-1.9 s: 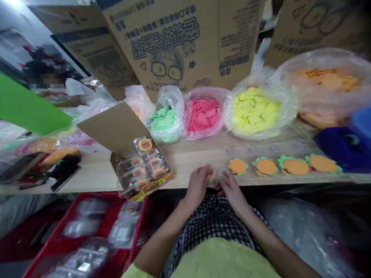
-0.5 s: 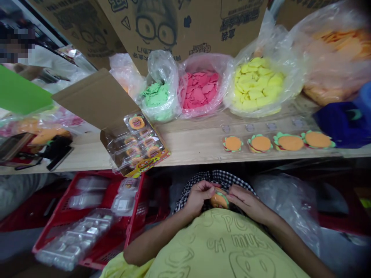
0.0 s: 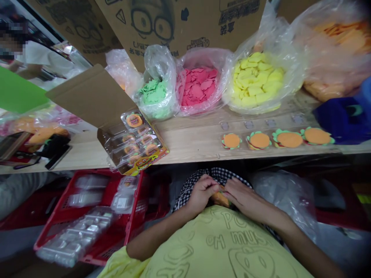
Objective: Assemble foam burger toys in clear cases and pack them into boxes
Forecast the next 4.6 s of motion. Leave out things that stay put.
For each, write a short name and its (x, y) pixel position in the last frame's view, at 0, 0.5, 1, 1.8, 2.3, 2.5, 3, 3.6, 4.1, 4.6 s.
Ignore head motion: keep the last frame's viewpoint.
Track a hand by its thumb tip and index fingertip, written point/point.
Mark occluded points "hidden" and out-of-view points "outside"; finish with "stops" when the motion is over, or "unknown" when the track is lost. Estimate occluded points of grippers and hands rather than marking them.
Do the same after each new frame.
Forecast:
foam burger toy in clear case: (220, 198) (221, 199) (224, 201) (212, 173) (230, 197) (217, 192) (211, 196) (211, 197) (212, 198) (211, 194)
left hand: (220, 186)/(221, 189) (221, 189)/(221, 190) (226, 195)/(224, 191) (212, 168)/(209, 163) (228, 193)/(225, 181) (214, 181)/(214, 179) (211, 188)/(212, 188) (212, 189)/(212, 191) (215, 190)/(214, 194) (210, 183)/(211, 185)
right hand: (226, 194)/(226, 200) (226, 195)/(229, 201) (227, 194)/(231, 202) (224, 164)/(225, 172) (228, 183)/(232, 188) (221, 184)/(226, 187) (215, 191)/(220, 195) (215, 193)/(220, 197) (214, 193)/(218, 198) (216, 187)/(220, 193)

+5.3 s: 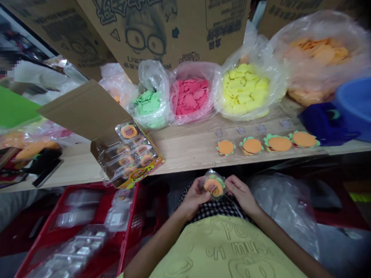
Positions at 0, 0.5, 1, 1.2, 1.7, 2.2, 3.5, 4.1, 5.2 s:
foam burger toy in clear case: (214, 186) (219, 188) (219, 190) (220, 183) (222, 165) (227, 161) (230, 160) (228, 202) (232, 193)
left hand: (211, 193)/(209, 179) (219, 193)/(215, 179) (219, 195)/(214, 177) (216, 179)/(212, 172) (216, 156)/(221, 157) (221, 154)/(224, 153) (241, 170)/(230, 150) (229, 205)/(229, 195) (238, 208)/(238, 185)
right hand: (227, 181)/(228, 188) (227, 177)/(228, 181) (231, 184)/(232, 189) (234, 177)/(234, 185) (237, 160)/(235, 172) (239, 162)/(239, 172) (258, 162)/(260, 154) (232, 202)/(234, 204) (247, 189)/(246, 193)

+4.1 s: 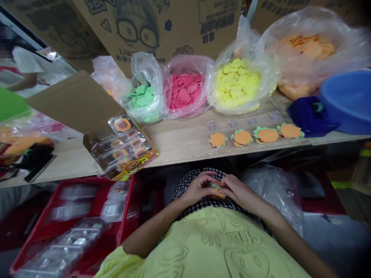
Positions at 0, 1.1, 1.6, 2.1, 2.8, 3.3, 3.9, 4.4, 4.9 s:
foam burger toy in clear case: (217, 190) (221, 182) (213, 161) (207, 155) (202, 145) (200, 149) (185, 146) (171, 148) (168, 157)
left hand: (217, 192)/(218, 183) (226, 195)/(228, 175) (217, 159)/(214, 151) (211, 151)/(207, 146) (203, 142)/(200, 139) (200, 144)/(200, 140) (182, 142)/(184, 136) (169, 147)/(169, 137) (157, 155)/(163, 144)
right hand: (221, 189)/(223, 191) (236, 178)/(235, 182) (342, 120)/(338, 121) unknown

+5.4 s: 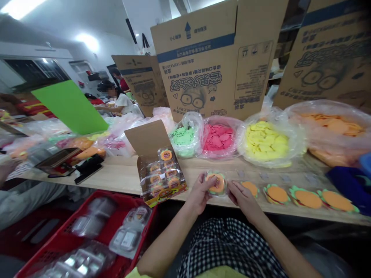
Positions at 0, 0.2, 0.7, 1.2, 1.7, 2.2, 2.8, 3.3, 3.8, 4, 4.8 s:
foam burger toy in clear case: (216, 184) (216, 182) (225, 203) (231, 204) (236, 206) (250, 255) (250, 259) (251, 262) (248, 267) (251, 259) (230, 208)
left hand: (216, 180)/(214, 176) (220, 188)/(210, 173) (229, 219)/(221, 191) (232, 206)/(223, 188) (242, 219)/(235, 194) (251, 258)/(247, 244) (251, 248)/(251, 248) (257, 254)/(260, 257) (257, 259)/(256, 264) (255, 259)/(254, 250) (225, 201)/(231, 205)
right hand: (229, 184)/(232, 197) (238, 185)/(233, 191) (234, 200)/(238, 204) (245, 200)/(247, 210) (257, 202)/(256, 194) (259, 251)/(262, 254) (259, 257)/(264, 265) (257, 260)/(260, 266) (255, 261)/(263, 276) (259, 250)/(266, 266) (253, 212)/(252, 226)

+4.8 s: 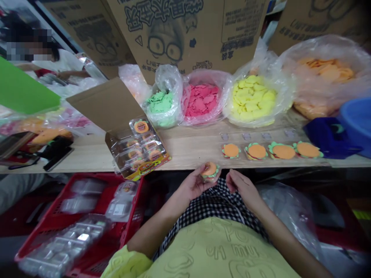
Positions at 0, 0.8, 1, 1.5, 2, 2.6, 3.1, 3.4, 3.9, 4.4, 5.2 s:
foam burger toy in clear case: (210, 171) (182, 175) (118, 137) (118, 136) (121, 137) (120, 138) (121, 134) stops
left hand: (205, 166)/(212, 168) (180, 182)/(180, 161) (116, 141)/(112, 131) (119, 136)/(113, 131) (120, 138)/(115, 131) (120, 140)/(110, 129) (187, 135)/(188, 129) (221, 130)/(219, 126) (213, 139)/(213, 133) (231, 158)/(237, 150) (233, 145)/(231, 137)
right hand: (231, 173)/(229, 184) (204, 174)/(202, 180) (193, 174)/(190, 170) (155, 165)/(145, 164) (161, 161)/(154, 162) (162, 162)/(155, 162) (207, 173)/(202, 171) (240, 172)/(237, 169) (236, 163)/(234, 158) (235, 160)/(231, 160) (236, 159)/(231, 160)

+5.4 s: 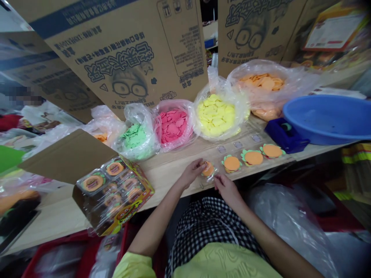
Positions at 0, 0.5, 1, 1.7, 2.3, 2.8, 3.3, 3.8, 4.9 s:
foam burger toy in clear case: (208, 169) (207, 170) (207, 170) (208, 173) (210, 192) (224, 230) (225, 237) (216, 221) (223, 237)
left hand: (206, 166)/(205, 159) (203, 166)/(204, 160) (204, 167)/(204, 160) (209, 173)/(201, 161) (214, 200)/(209, 181) (227, 242)/(220, 217) (217, 222)/(219, 224) (221, 223)/(220, 210) (220, 223)/(222, 226)
right hand: (215, 178)/(213, 181) (214, 177)/(216, 166) (213, 174)/(211, 166) (216, 179)/(217, 175) (219, 186)/(221, 191) (232, 222)/(237, 229) (233, 229)/(239, 238) (222, 207)/(227, 215) (224, 225)/(232, 233)

